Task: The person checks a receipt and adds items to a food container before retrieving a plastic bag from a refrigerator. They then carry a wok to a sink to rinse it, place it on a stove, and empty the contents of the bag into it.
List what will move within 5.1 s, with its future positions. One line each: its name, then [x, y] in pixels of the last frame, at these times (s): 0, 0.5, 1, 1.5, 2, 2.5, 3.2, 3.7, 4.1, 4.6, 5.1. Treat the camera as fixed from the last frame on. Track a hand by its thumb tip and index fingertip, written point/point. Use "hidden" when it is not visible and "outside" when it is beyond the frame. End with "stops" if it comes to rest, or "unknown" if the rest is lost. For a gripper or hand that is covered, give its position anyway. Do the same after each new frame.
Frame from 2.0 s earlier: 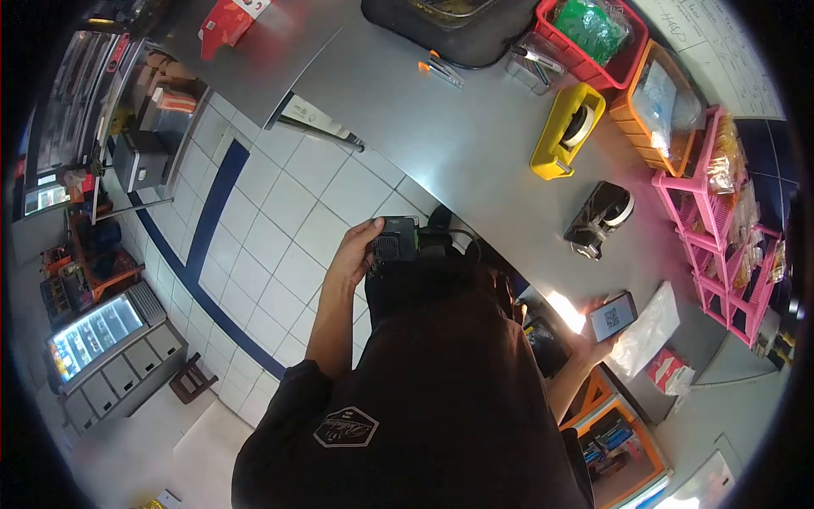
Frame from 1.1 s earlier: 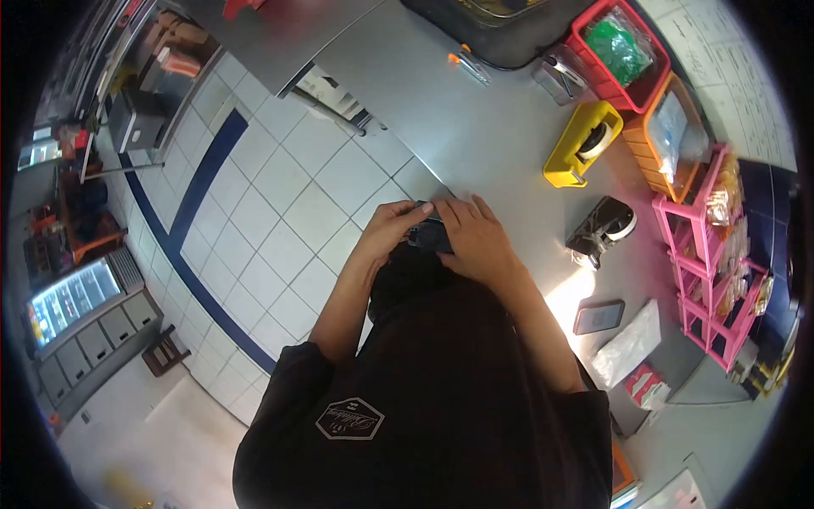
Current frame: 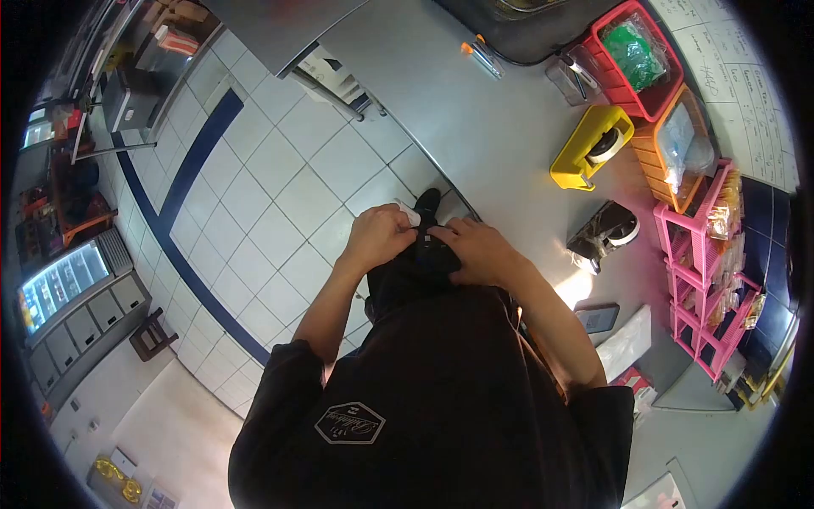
black smartphone: [596, 318] [596, 318] [596, 318] [596, 318] [596, 318] [596, 318] [596, 318] [596, 318] [602, 321] [627, 300] [620, 301]
long white receipt: [407, 215] [404, 216] [405, 216] [349, 214] [369, 261] [368, 262] [375, 252] hidden hidden hidden [443, 296]
left hand: [413, 231]/[403, 228] [410, 233]/[401, 233] [409, 235]/[402, 233] [355, 219]/[362, 218] [383, 284]/[384, 268] [376, 283]/[367, 280] [379, 275]/[368, 271] [436, 208]/[425, 206] [383, 231]/[379, 237] [402, 271]/[399, 276] [453, 294]/[434, 253]
right hand: [456, 274]/[435, 229] [431, 274]/[426, 243] [434, 271]/[422, 244] [391, 259]/[395, 249] [381, 256]/[389, 254] [462, 237]/[469, 241] [502, 255]/[504, 259] [588, 332]/[584, 337] [594, 312]/[611, 342] [622, 304]/[645, 322] [540, 329]/[541, 315]

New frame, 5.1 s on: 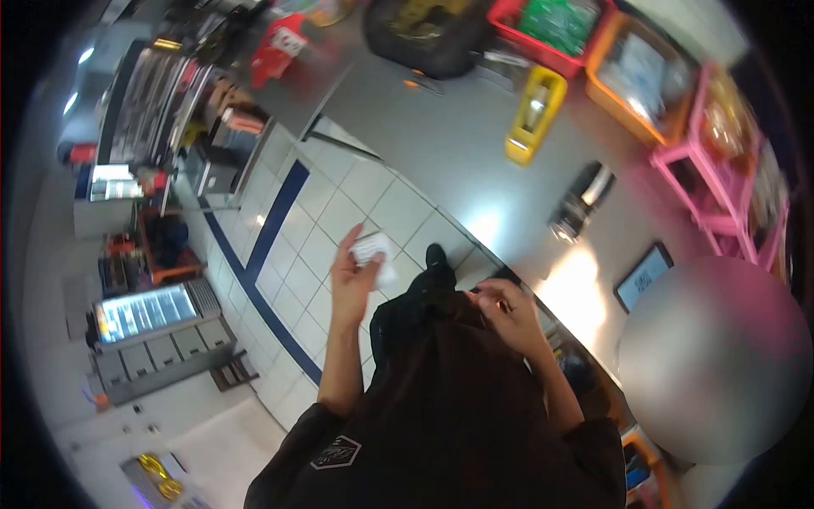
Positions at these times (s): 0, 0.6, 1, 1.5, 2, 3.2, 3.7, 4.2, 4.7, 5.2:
long white receipt: [374, 257] [244, 231] [212, 184] [190, 156] [200, 123] [254, 76] [289, 87] [352, 104] [372, 134] [327, 112]
red and white takeaway box with rice and chicken: [279, 51] [279, 51] [279, 51] [279, 51] [283, 44] [300, 58] [373, 92] [429, 121] [424, 130] [426, 118]
left hand: [380, 254]/[363, 225] [226, 223]/[236, 207] [208, 187]/[205, 175] [186, 157]/[187, 155] [196, 123]/[199, 118] [253, 65]/[254, 68] [290, 70]/[291, 75] [354, 89]/[361, 96] [389, 105]/[385, 125] [336, 90]/[338, 93]
right hand: [488, 294]/[487, 279] [252, 240]/[258, 223] [219, 188]/[221, 177] [228, 102]/[235, 109] [277, 66]/[282, 72] [310, 64]/[314, 65] [392, 103]/[403, 108] [472, 132]/[479, 138] [462, 146]/[465, 153] [419, 98]/[441, 105]

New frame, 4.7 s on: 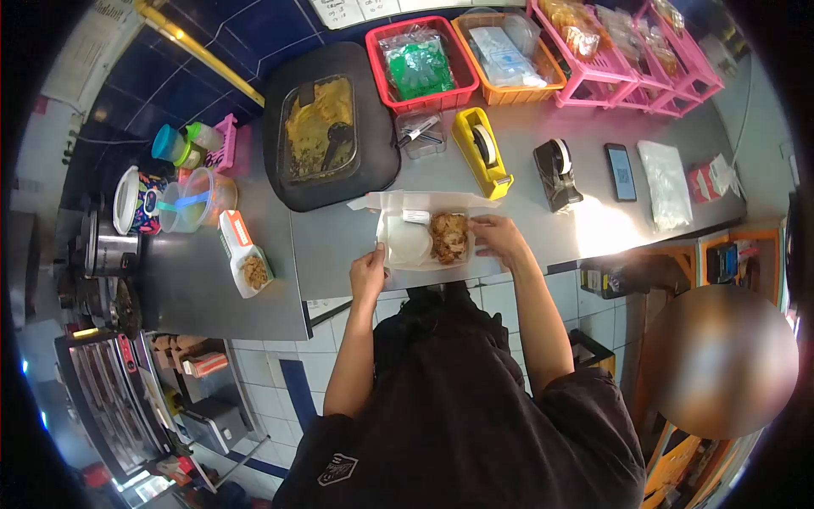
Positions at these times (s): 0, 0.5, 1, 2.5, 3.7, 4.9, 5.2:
long white receipt: [385, 276] [340, 289] [350, 306] [501, 296] [321, 340] [301, 311] [268, 337]
short white order slip: [416, 216] [424, 209] [424, 217] [477, 227] [385, 290] [387, 270] [373, 264]
small green and clear packet: hidden hidden hidden hidden hidden [420, 72] [447, 71]
left hand: [379, 240]/[385, 260] [332, 263]/[330, 265] [342, 259]/[348, 257] [485, 250]/[486, 211] [304, 294]/[316, 275] [280, 280]/[287, 256] [251, 305]/[257, 279]
right hand: [470, 219]/[469, 223] [404, 212]/[424, 204] [391, 231]/[403, 220] [582, 43]/[588, 42] [434, 87]/[433, 84] [395, 52]/[396, 58] [419, 83]/[418, 84]

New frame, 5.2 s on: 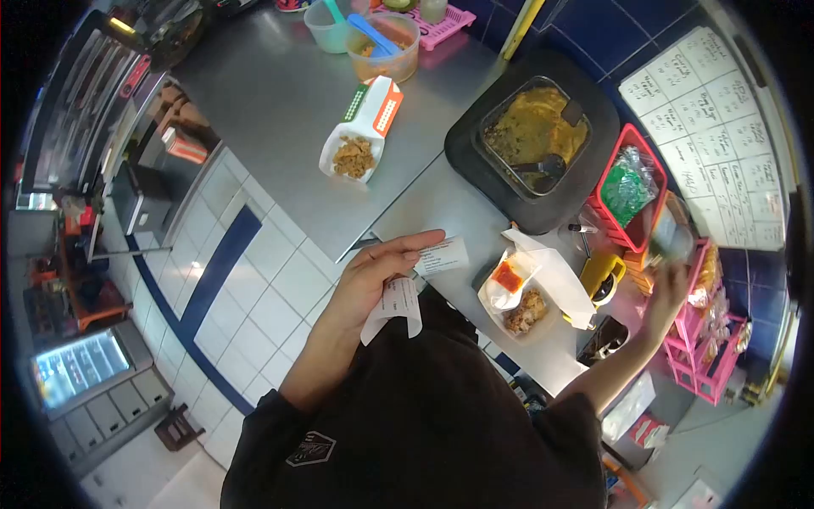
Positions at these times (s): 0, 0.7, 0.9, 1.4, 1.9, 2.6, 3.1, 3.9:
long white receipt: [396, 305] [256, 271] [258, 285] [309, 267] [315, 274] [313, 273] [319, 267] [320, 260]
short white order slip: [441, 256] [292, 221] [284, 232] [343, 218] [342, 225] [341, 227] [350, 223] [349, 217]
small green and clear packet: [661, 258] [534, 304] stops
large black lid with clear window: [533, 137] [533, 137] [535, 134] [610, 74] [616, 56] stops
black serving spoon: [542, 167] [542, 167] [542, 167] [542, 167] [542, 167] [550, 160] [569, 159] [551, 146]
left hand: [412, 258]/[439, 237] [257, 220]/[281, 199] [253, 233]/[273, 212] [312, 214]/[331, 199] [317, 220]/[332, 203] [316, 226]/[335, 208] [326, 221]/[342, 205] [326, 217]/[344, 200]
right hand: [659, 263]/[656, 259] [462, 184]/[460, 183] [476, 165]/[477, 167] [614, 69]/[599, 76] [564, 88]/[580, 100] [544, 152]/[551, 165] [566, 147]/[559, 153] [549, 163]/[556, 161]

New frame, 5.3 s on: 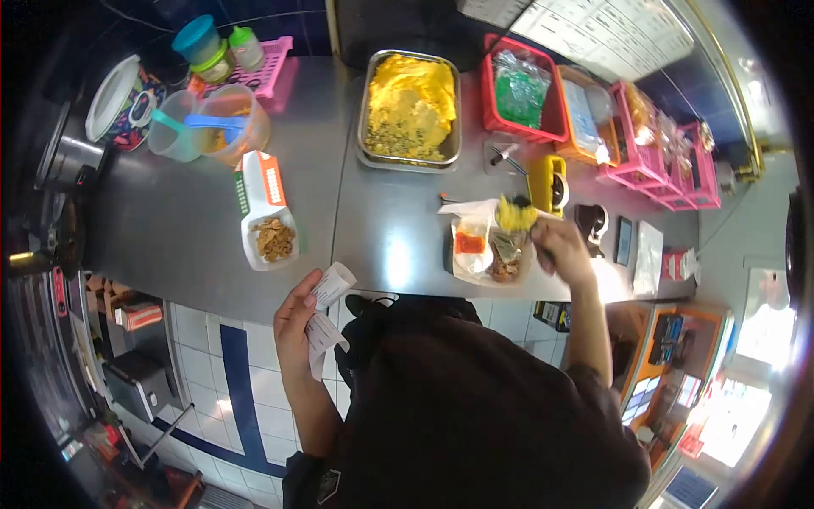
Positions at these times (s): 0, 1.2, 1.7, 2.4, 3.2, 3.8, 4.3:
long white receipt: [323, 340] [336, 364] [349, 358] [342, 350] [362, 336] [383, 362] [366, 364]
short white order slip: [333, 284] [342, 309] [343, 306] [339, 296] [369, 284] [406, 316] [380, 320]
black serving spoon: [521, 213] [436, 124] [421, 124] [428, 147] [508, 150] [512, 265] [455, 144]
left hand: [308, 295]/[314, 271] [317, 321]/[322, 295] [324, 321]/[325, 298] [321, 311]/[324, 289] [347, 291]/[349, 271] [385, 320]/[391, 294] [357, 320]/[364, 305]
right hand: [537, 230]/[534, 244] [456, 144]/[458, 139] [427, 118]/[430, 116] [438, 152]/[442, 148] [532, 161]/[527, 168] [525, 294]/[528, 290] [486, 176]/[472, 181]

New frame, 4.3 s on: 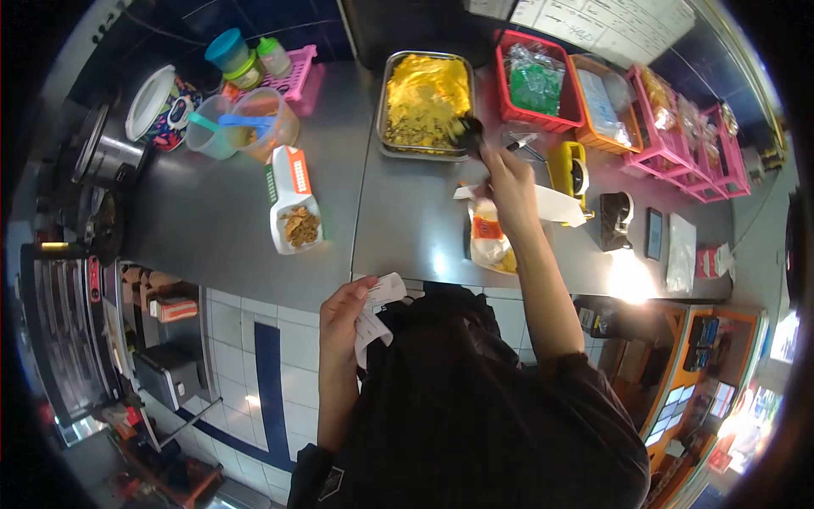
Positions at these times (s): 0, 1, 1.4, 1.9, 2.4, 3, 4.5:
long white receipt: [369, 333] [382, 320] [370, 328] [371, 339] [416, 336] [604, 278] [369, 263]
short white order slip: [385, 290] [397, 282] [386, 292] [389, 303] [444, 292] hidden hidden
red sauce packet: [486, 227] [498, 215] [489, 220] stops
small green and clear packet: [524, 234] [524, 234] [521, 237] [503, 219] stops
black serving spoon: [469, 132] [432, 120] stops
left hand: [362, 287]/[371, 275] [385, 276]/[385, 267] [372, 286]/[373, 277] [375, 297]/[377, 289] [434, 296]/[433, 251] [601, 274]/[593, 275] [373, 261]/[347, 236]
right hand: [485, 148]/[475, 156] [526, 217]/[526, 210] [530, 230]/[540, 231] [510, 209]/[522, 216] [515, 297]/[490, 312] [621, 269]/[627, 257] [532, 151]/[539, 152]

